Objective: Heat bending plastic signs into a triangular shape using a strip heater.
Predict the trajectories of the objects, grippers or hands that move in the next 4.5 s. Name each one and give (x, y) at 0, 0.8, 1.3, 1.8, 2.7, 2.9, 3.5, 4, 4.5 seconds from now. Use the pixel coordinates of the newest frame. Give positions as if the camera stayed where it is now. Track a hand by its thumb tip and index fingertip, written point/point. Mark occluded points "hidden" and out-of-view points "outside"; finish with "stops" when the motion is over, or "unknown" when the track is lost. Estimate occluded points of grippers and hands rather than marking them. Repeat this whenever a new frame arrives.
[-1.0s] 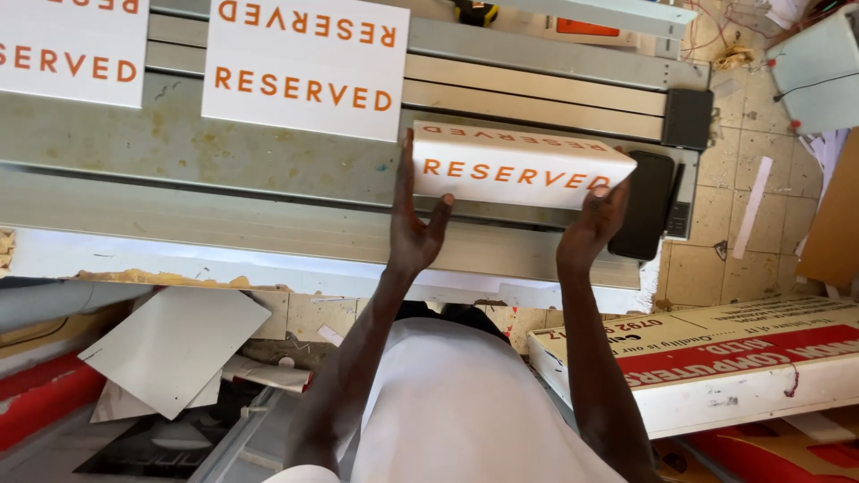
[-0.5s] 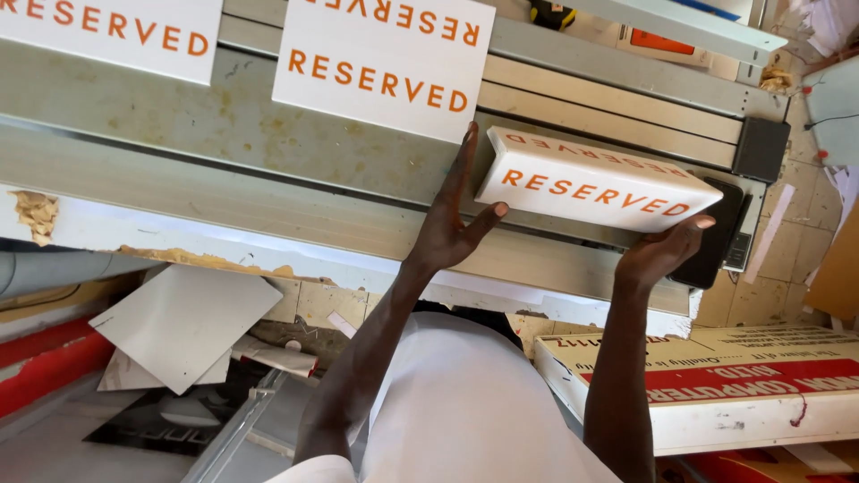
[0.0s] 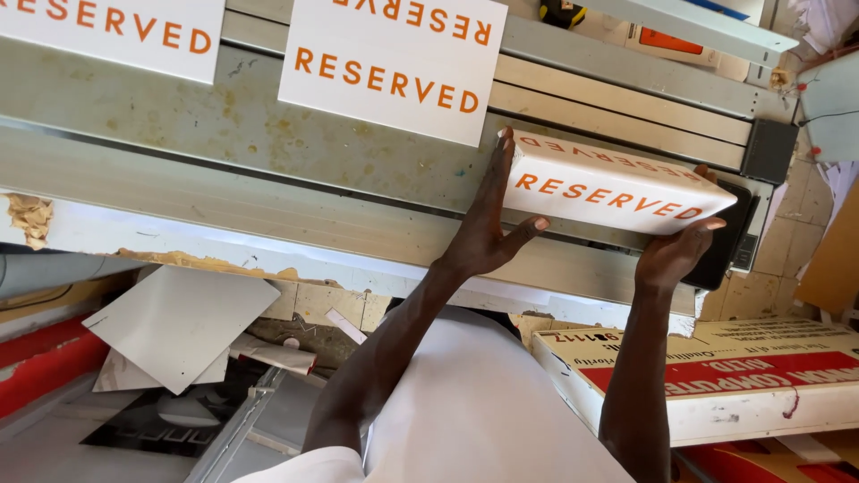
folded white RESERVED sign: (613, 188) (607, 183) (608, 185) (607, 190) (611, 212) (610, 214) (617, 199) (621, 192) (612, 188)
left hand: (547, 219)/(507, 141) (475, 233)/(469, 184) (479, 229)/(483, 190) (490, 223)/(492, 189) (507, 216)/(484, 159) (529, 185)/(501, 124) (534, 146)/(542, 119) (539, 155)/(545, 111) (539, 164)/(548, 120)
right hand: (719, 222)/(710, 175) (689, 219)/(725, 202) (695, 221)/(725, 211) (676, 273)/(685, 226) (699, 260)/(713, 215) (724, 235)/(737, 186) (733, 212)/(716, 172) (712, 211)/(766, 173) (557, 233)/(589, 192)

